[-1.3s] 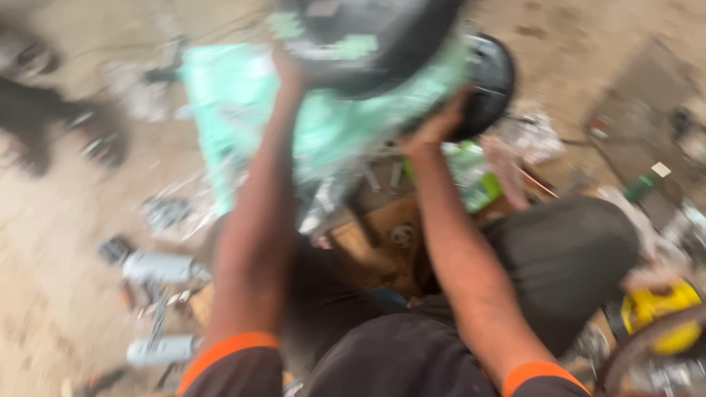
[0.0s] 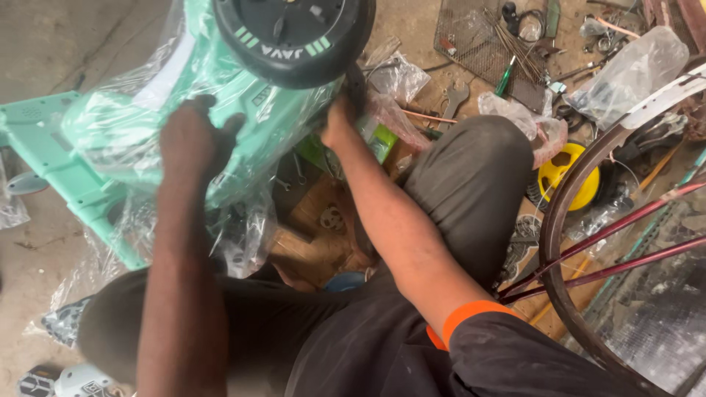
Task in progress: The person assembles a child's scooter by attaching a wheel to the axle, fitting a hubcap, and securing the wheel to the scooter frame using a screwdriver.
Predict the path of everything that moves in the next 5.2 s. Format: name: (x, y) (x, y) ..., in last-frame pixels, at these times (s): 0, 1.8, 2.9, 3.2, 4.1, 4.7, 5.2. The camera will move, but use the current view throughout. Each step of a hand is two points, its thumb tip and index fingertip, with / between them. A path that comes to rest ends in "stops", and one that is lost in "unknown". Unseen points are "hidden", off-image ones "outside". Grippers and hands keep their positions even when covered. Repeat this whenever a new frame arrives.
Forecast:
mint green toy scooter in plastic wrap: (210, 116) (175, 136) (175, 136) (175, 136) (175, 128) stops
grey plastic hubcap: hidden hidden hidden (89, 202) outside stops
left hand: (243, 119)/(214, 102) (67, 354)/(71, 346) (191, 325)/(180, 318) (62, 261)/(56, 239) outside outside/(225, 6) outside/(223, 5)
right hand: (340, 73)/(319, 80) (340, 136)/(327, 121) (336, 157)/(324, 125) (289, 136)/(240, 78) outside (287, 25)/outside (287, 37)/outside

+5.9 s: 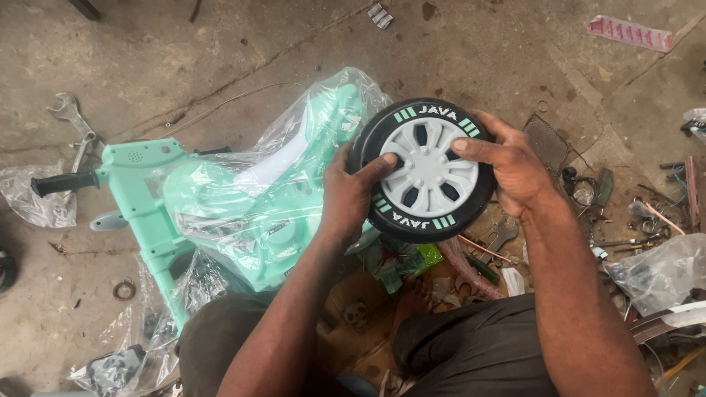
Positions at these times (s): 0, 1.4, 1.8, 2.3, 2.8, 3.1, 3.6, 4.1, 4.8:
mint green toy scooter in plastic wrap: (263, 198) (267, 205) (271, 206) (257, 198) (251, 200) (258, 198) (260, 199) (266, 205) (271, 215)
grey plastic hubcap: (428, 168) (430, 156) (428, 152) (424, 155) (423, 153) (423, 153) (420, 146) (420, 142) (426, 146)
left hand: (389, 160)/(368, 137) (417, 195)/(371, 135) (404, 180)/(369, 136) (399, 118)/(390, 131) (413, 111)/(391, 119) (415, 108)/(400, 115) (381, 138)/(378, 141) (369, 139)/(361, 127) (407, 181)/(378, 145)
right hand: (457, 147)/(464, 118) (446, 200)/(492, 115) (453, 166)/(487, 108) (433, 108)/(431, 104) (429, 111)/(433, 98) (434, 108)/(429, 95) (459, 130)/(458, 105) (462, 142)/(490, 106) (451, 182)/(482, 111)

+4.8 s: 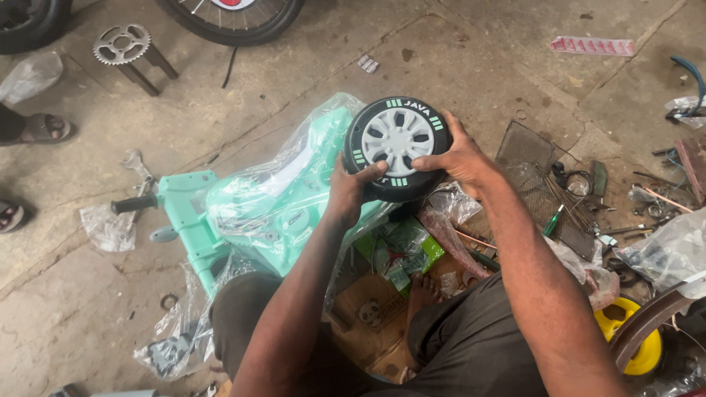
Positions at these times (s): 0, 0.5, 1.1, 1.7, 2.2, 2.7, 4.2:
mint green toy scooter in plastic wrap: (281, 204) (281, 208) (295, 205) (293, 204) (256, 146) (258, 146) (257, 186)
grey plastic hubcap: (397, 141) (407, 141) (422, 164) (414, 170) (447, 185) (340, 252) hidden
left hand: (382, 165)/(361, 147) (243, 135)/(242, 142) (304, 147)/(291, 147) (294, 137)/(284, 155) (234, 63)/(225, 75) unknown
right hand: (418, 164)/(443, 113) (434, 105)/(423, 114) (422, 113)/(421, 122) (420, 124)/(415, 120) (455, 155)/(447, 106) (342, 250)/(337, 201) (364, 180)/(362, 170)

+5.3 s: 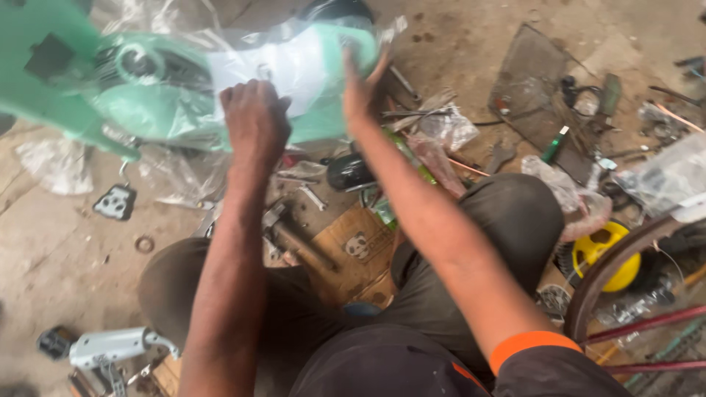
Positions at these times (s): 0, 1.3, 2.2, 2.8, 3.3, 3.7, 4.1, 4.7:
mint green toy scooter in plastic wrap: (232, 88) (152, 80) (170, 100) (193, 80) (169, 81) (168, 84) (169, 82) (162, 80)
red screwdriver: hidden (260, 141) (294, 187) (302, 152) (287, 156) (278, 141) (277, 140) (290, 152)
left hand: (286, 96)/(275, 100) (223, 77)/(209, 58) (224, 26)/(225, 24) (250, 82)/(236, 11) (232, 84)/(229, 17) (238, 82)/(233, 21) (240, 85)/(232, 22) (224, 47)/(213, 18)
right hand: (343, 41)/(390, 29) (267, 156)/(257, 144) (301, 206)/(301, 198) (300, 160)/(298, 173) (287, 163)/(287, 176) (281, 157)/(279, 166) (280, 159)/(278, 171) (289, 175)/(288, 174)

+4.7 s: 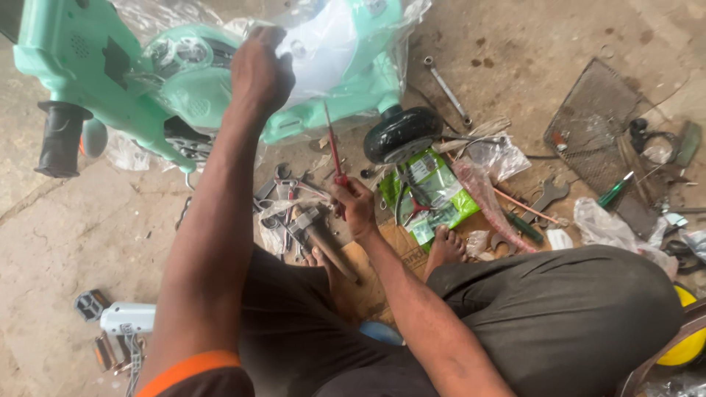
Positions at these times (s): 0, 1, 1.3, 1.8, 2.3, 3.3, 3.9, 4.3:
red screwdriver: (336, 160) (351, 142) (366, 137) (359, 146) (366, 147) (384, 171) (359, 166) (338, 150)
left hand: (293, 53)/(287, 26) (298, 105)/(306, 106) (325, 132)/(311, 145) (323, 121)/(307, 134) (330, 123)/(316, 141) (379, 164)/(380, 158) (298, 98)/(280, 39) (318, 82)/(279, 31)
right hand: (331, 182)/(330, 181) (344, 152)/(349, 137) (368, 149)/(366, 124) (373, 158)/(367, 136) (378, 161)/(373, 142) (384, 207)/(396, 197) (370, 179)/(373, 173) (345, 170)/(345, 164)

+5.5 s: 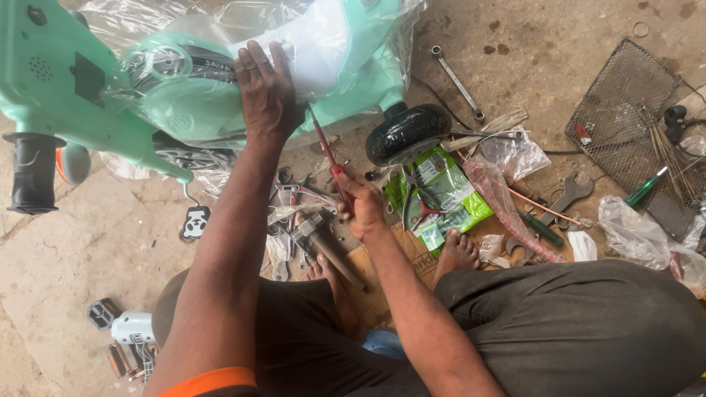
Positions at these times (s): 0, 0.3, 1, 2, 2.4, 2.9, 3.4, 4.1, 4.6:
mint green toy scooter in plastic wrap: (226, 88) (224, 83) (223, 83) (216, 85) stops
red screwdriver: (332, 161) (334, 154) (335, 153) (358, 154) (350, 176) (355, 172) (355, 172) (355, 172) hidden
left hand: (307, 78)/(265, 29) (302, 76)/(267, 27) (289, 76)/(270, 27) (301, 85)/(283, 33) (291, 61)/(287, 37) (295, 69)/(285, 39) (294, 69)/(283, 46) (301, 78)/(290, 88) (302, 73)/(293, 79)
right hand: (337, 172)/(334, 169) (340, 174)/(341, 161) (333, 175)/(339, 160) (350, 175)/(359, 158) (337, 171)/(349, 154) (310, 85)/(302, 83) (313, 85)/(299, 89) (289, 119)/(294, 85) (319, 148)/(340, 133)

